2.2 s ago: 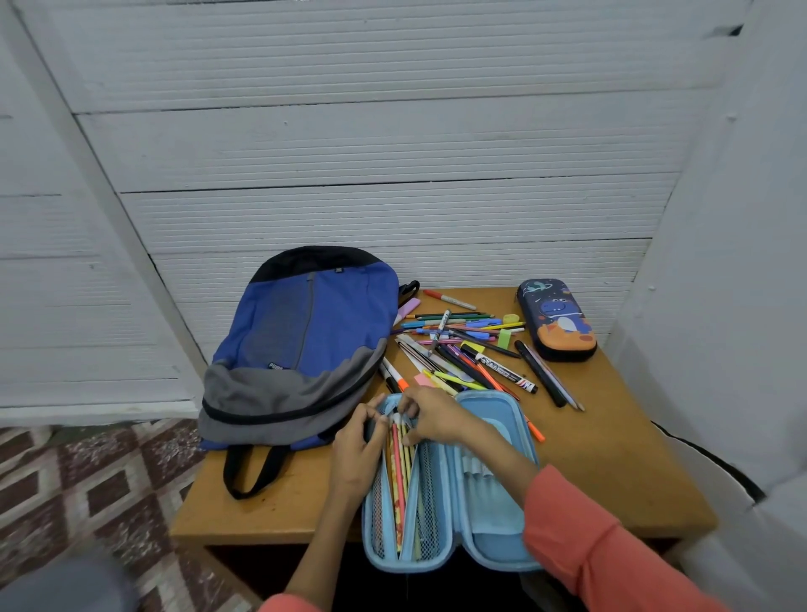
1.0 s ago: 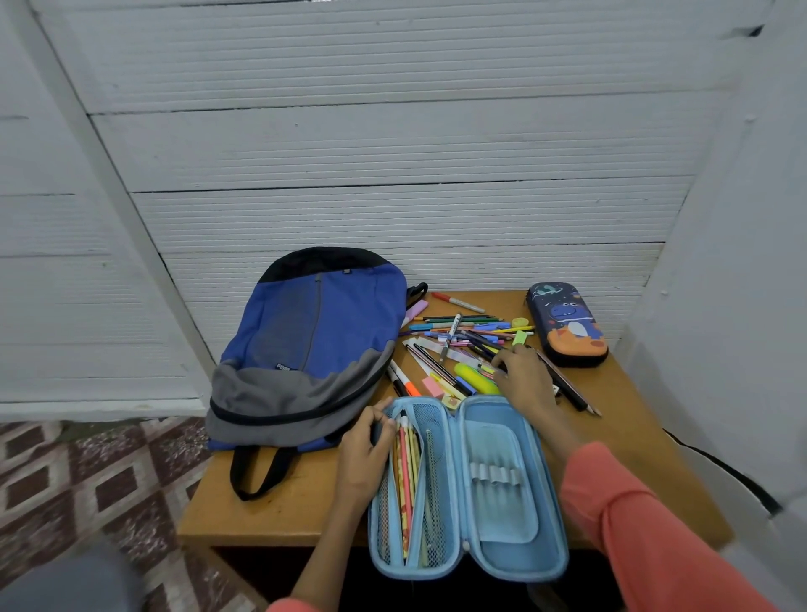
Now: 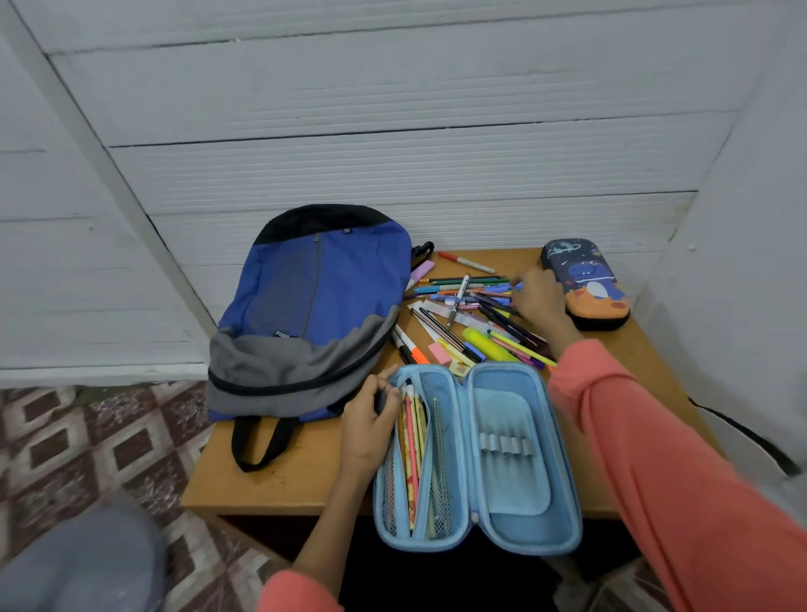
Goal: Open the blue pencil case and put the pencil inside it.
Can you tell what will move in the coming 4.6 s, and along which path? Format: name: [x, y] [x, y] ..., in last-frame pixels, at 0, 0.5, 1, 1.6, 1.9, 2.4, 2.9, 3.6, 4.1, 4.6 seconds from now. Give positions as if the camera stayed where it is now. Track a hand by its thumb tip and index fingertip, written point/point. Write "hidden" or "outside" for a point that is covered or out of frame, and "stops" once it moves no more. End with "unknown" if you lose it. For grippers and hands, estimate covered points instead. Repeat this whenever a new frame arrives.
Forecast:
pink pencil: hidden hidden hidden [482, 298] [492, 272] [442, 292] [407, 392] [412, 448] stops
right hand: [522, 290]/[515, 283] [507, 296]/[506, 294] [507, 291]/[497, 290] [508, 298]/[503, 293] [506, 274]/[501, 273] [442, 289]/[452, 233] [409, 404]/[395, 349] [423, 443]/[388, 371] [417, 403]/[403, 366] [417, 405]/[404, 364]

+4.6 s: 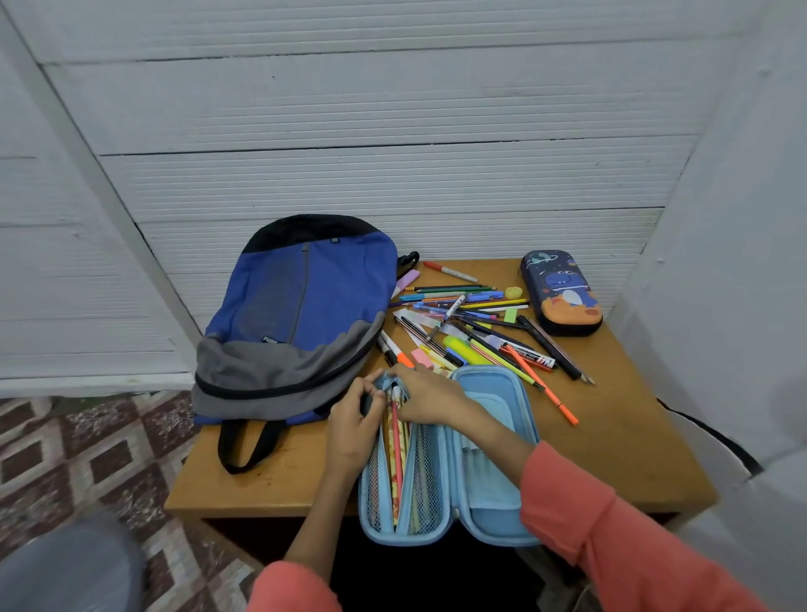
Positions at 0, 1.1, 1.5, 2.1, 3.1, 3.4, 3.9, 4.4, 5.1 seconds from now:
dark green pencil: hidden hidden hidden [499, 326] [394, 397] [404, 417] [407, 456] [407, 455] hidden
right hand: [401, 408]/[390, 369] [417, 358]/[414, 348] [504, 312]/[502, 308] [505, 319]/[508, 297] [374, 351]/[379, 354] [388, 381]/[396, 372] [393, 394]/[395, 384] [397, 420]/[389, 387] [494, 314]/[488, 307]

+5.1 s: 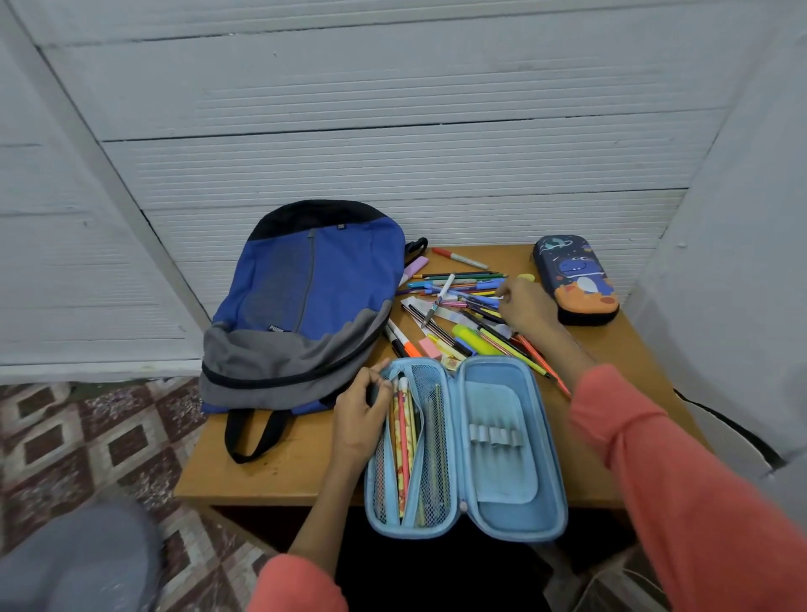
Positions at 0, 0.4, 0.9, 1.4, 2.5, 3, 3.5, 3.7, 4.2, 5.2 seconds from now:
white pencil: [509, 297] [509, 297] [486, 300] [484, 302] [453, 288] [408, 367] [406, 403] [407, 414] [410, 431] [416, 438]
right hand: [504, 302]/[498, 295] [537, 305]/[529, 303] [519, 298]/[509, 292] [514, 307]/[507, 287] [460, 305]/[465, 303] [407, 373]/[401, 300] [404, 414]/[393, 354] [403, 426]/[394, 367] [401, 428]/[406, 388] [407, 422]/[400, 371]

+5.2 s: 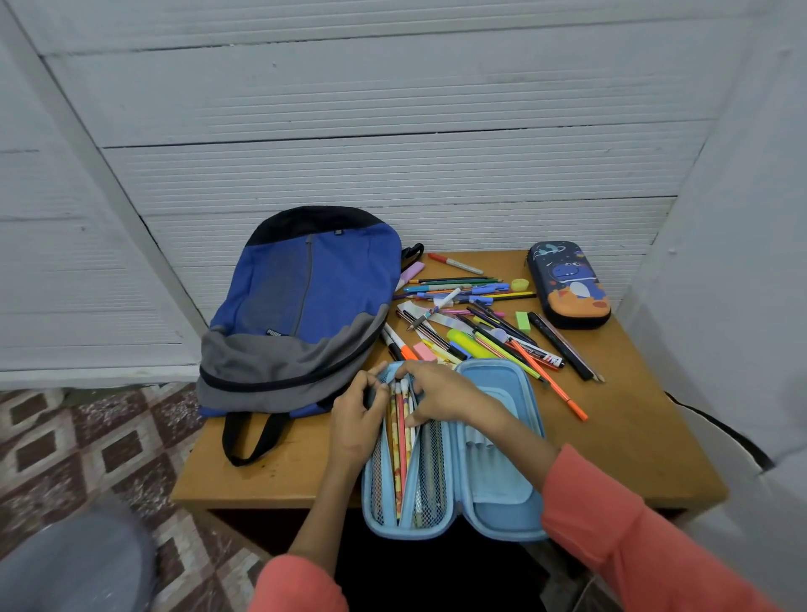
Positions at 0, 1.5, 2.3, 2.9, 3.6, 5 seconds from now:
white pencil: [412, 439] [411, 441] [412, 443] [411, 443] [421, 455] [421, 455]
yellow pencil: [506, 295] [506, 295] [506, 295] [506, 295] [506, 295] [483, 301]
right hand: [404, 425]/[396, 374] [405, 401]/[397, 382] [391, 407]/[393, 387] [395, 415]/[397, 389] [500, 307]/[513, 291] [511, 304]/[511, 298]

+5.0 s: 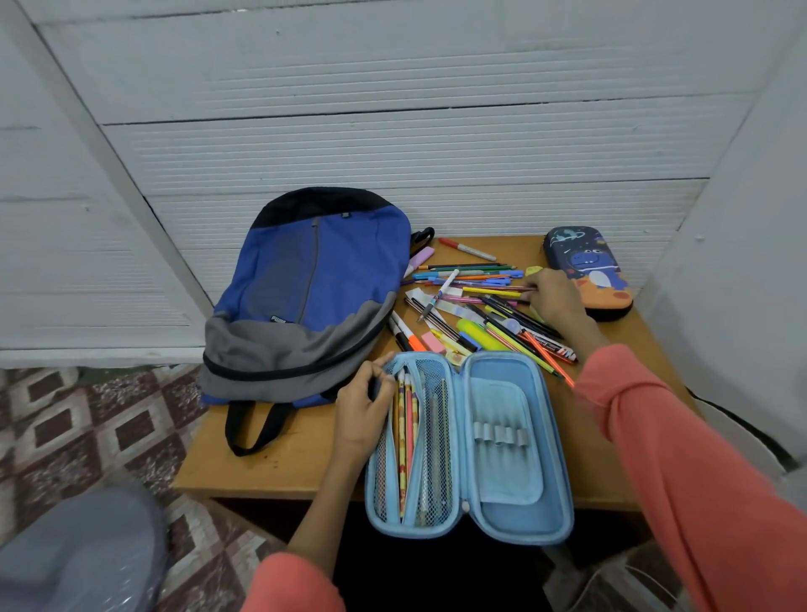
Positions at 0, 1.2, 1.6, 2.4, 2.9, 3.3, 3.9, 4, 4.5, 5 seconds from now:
red pencil: [485, 300] [477, 326] [412, 369] [414, 409] [412, 438] [412, 438] [412, 438] [412, 438] [412, 438] hidden
yellow pencil: [497, 293] [475, 270] [379, 346] [388, 371] [380, 363] [403, 328] [413, 386] [410, 394] [418, 433] [424, 452]
right hand: [525, 293]/[525, 287] [497, 269]/[497, 265] [403, 334]/[409, 334] [407, 360]/[409, 347] [411, 354]/[407, 349] [443, 272]/[437, 276] [391, 326]/[393, 336] [385, 337]/[388, 347] [403, 360]/[403, 367] [401, 379]/[399, 364]

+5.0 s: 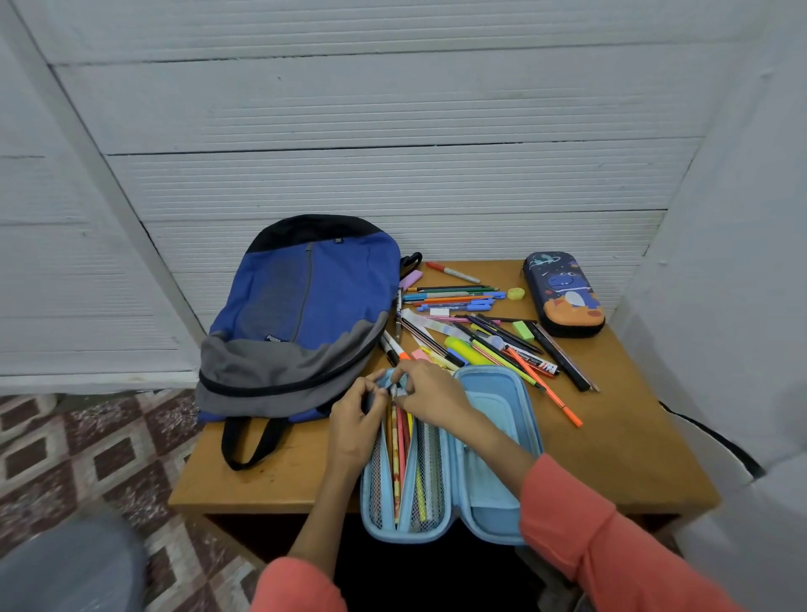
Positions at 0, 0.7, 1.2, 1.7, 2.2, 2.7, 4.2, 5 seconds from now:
black pencil: [504, 319] [504, 319] [504, 319] [504, 319] [504, 319] [497, 318] [398, 384] [406, 438]
right hand: [394, 392]/[391, 378] [400, 393]/[399, 367] [401, 394]/[402, 408] [401, 399]/[406, 406] [437, 327]/[432, 329] [512, 323]/[506, 317] [395, 425]/[385, 345] [400, 396]/[401, 381]

